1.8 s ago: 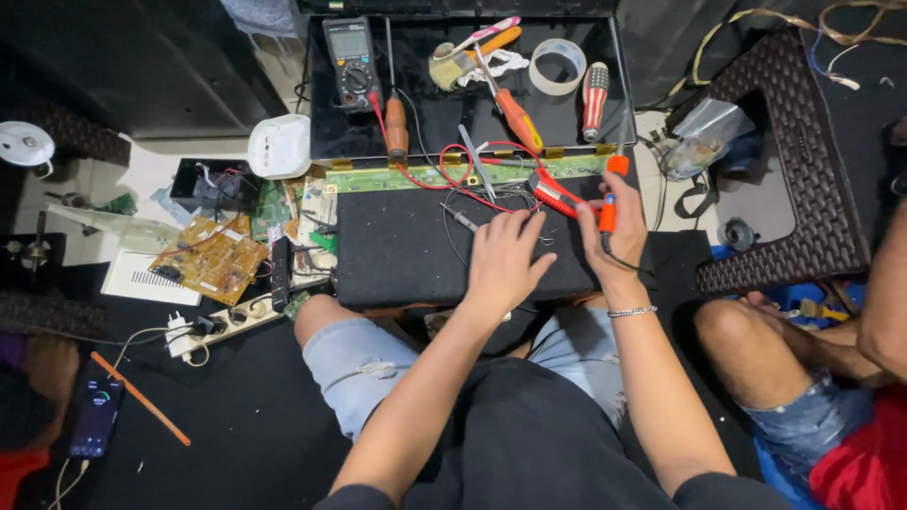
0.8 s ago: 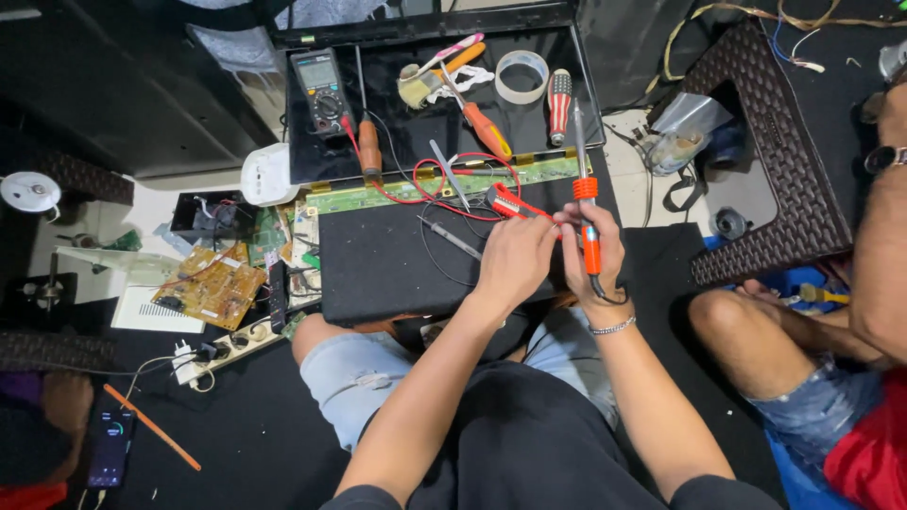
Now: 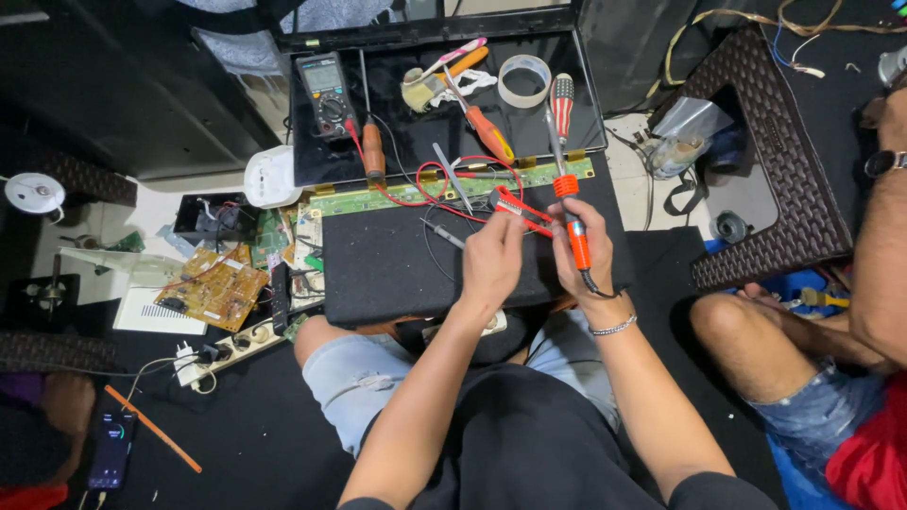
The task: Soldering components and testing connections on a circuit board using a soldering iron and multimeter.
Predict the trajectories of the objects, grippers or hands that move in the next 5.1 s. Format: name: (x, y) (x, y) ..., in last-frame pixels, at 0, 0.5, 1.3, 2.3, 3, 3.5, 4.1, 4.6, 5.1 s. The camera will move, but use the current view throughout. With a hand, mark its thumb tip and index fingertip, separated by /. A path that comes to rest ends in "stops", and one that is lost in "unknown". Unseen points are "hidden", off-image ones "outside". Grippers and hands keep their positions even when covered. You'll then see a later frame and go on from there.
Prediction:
orange soldering iron: (567, 190) (550, 181) (578, 189) (650, 205) stops
red utility knife: (523, 211) (516, 206) (485, 216) stops
thin solder wire: (482, 203) (465, 215) (557, 222) (564, 181) stops
left hand: (521, 223)/(524, 234) (446, 223)/(457, 217) (550, 229)/(552, 226) (563, 184)/(552, 192) stops
right hand: (558, 224)/(567, 198) (541, 230)/(540, 192) (570, 216)/(575, 198) (686, 196)/(671, 200) stops

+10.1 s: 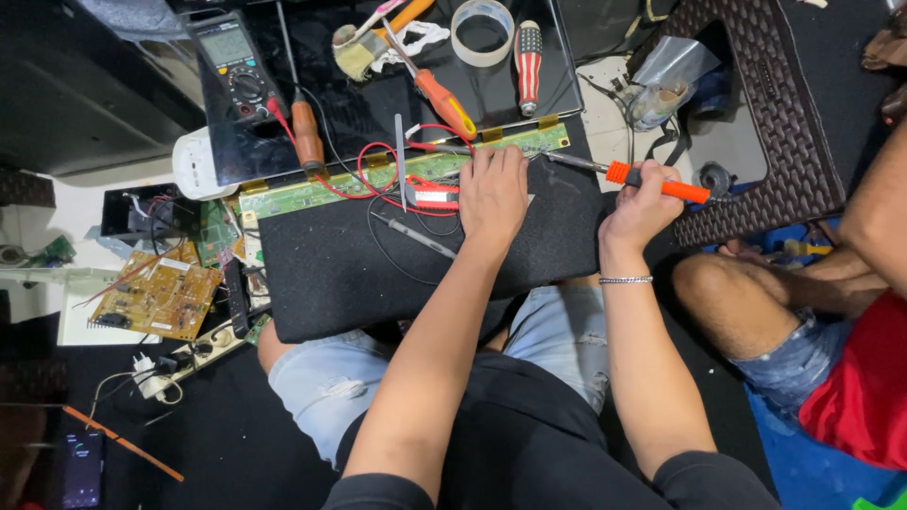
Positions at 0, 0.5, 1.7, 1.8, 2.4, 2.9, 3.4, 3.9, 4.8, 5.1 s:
orange soldering iron: (621, 173) (621, 174) (621, 173) (620, 173) (621, 175) (621, 174) (620, 175) (620, 176) (622, 176) (651, 172)
right hand: (657, 159)/(644, 168) (656, 159)/(643, 168) (657, 159)/(644, 169) (656, 159)/(644, 169) (656, 161)/(645, 171) (657, 160)/(644, 170) (657, 160)/(644, 171) (655, 162)/(644, 173) (659, 162)/(646, 172) (688, 166)/(667, 170)

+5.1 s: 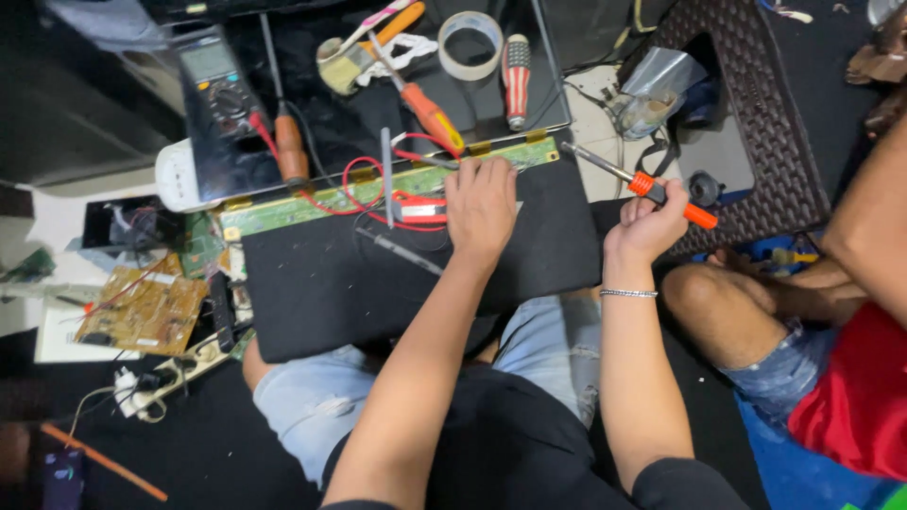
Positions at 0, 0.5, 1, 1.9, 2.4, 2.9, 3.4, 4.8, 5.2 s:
orange soldering iron: (645, 186) (617, 139) (670, 163) (630, 175) (624, 177) stops
right hand: (681, 180)/(661, 183) (636, 139)/(628, 143) (697, 164)/(682, 164) (653, 168)/(648, 166) (645, 169)/(642, 168) stops

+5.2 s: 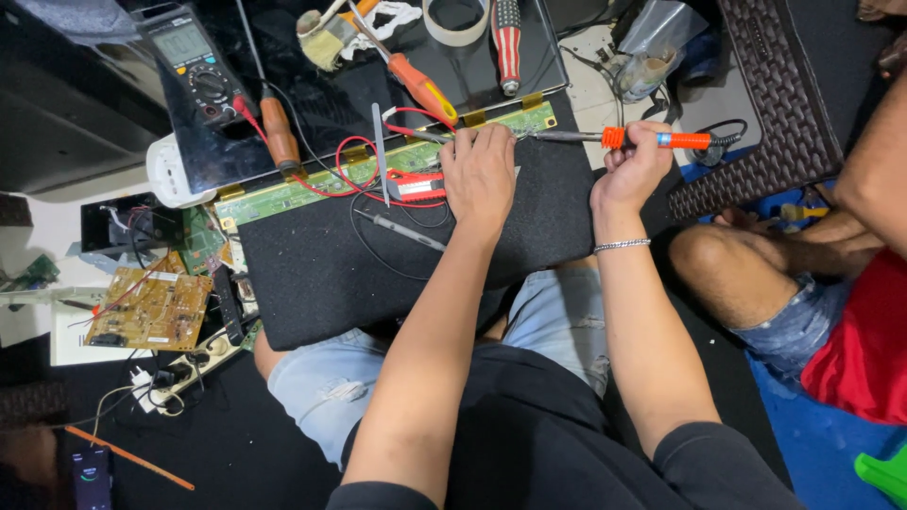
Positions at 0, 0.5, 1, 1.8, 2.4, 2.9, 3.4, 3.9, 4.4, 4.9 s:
orange soldering iron: (616, 137) (617, 137) (617, 138) (617, 138) (623, 140) (640, 121) (641, 126) (627, 141) (613, 140) (611, 138)
right hand: (638, 123)/(638, 127) (640, 123)/(640, 127) (639, 123)/(639, 129) (639, 123)/(639, 128) (646, 129)/(643, 131) (671, 126)/(659, 121) (680, 123)/(661, 120) (650, 129)/(646, 132) (634, 128)/(630, 128) (631, 127)/(627, 127)

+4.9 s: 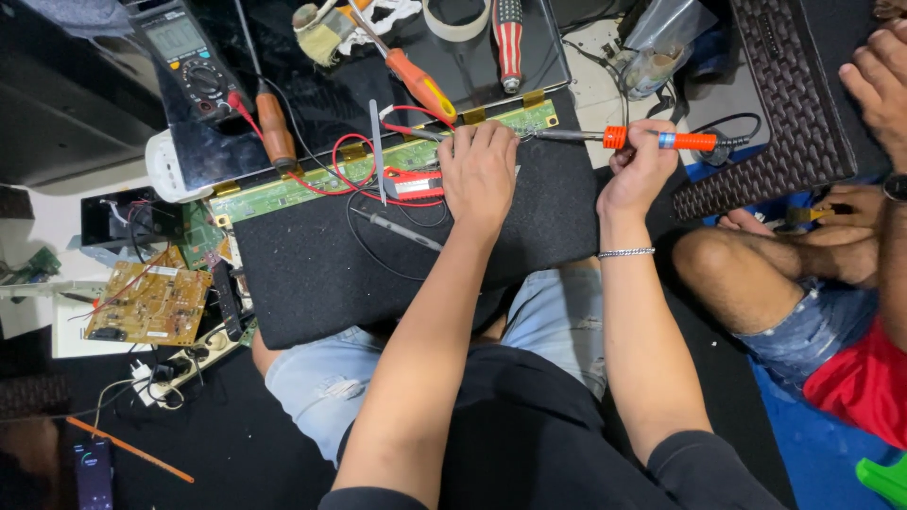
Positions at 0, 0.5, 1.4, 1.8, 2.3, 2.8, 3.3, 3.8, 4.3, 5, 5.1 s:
orange soldering iron: (618, 137) (616, 139) (616, 140) (616, 140) (617, 141) (619, 142) (618, 140) (635, 138) (637, 74) (539, 96) (536, 101)
left hand: (521, 133)/(507, 138) (521, 132)/(507, 137) (521, 133)/(508, 138) (521, 134)/(509, 137) (520, 134)/(508, 136) (520, 133)/(508, 137) (520, 133)/(508, 136) (516, 131)/(505, 136) (508, 122)/(499, 121) (520, 136)/(514, 137) (520, 137)/(516, 137)
right hand: (638, 127)/(634, 126) (635, 129)/(636, 124) (632, 134)/(637, 126) (632, 133)/(635, 127) (633, 133)/(636, 127) (639, 134)/(641, 129) (634, 132)/(638, 129) (658, 130)/(659, 127) (651, 77)/(650, 77) (524, 132)/(536, 102) (520, 135)/(531, 108)

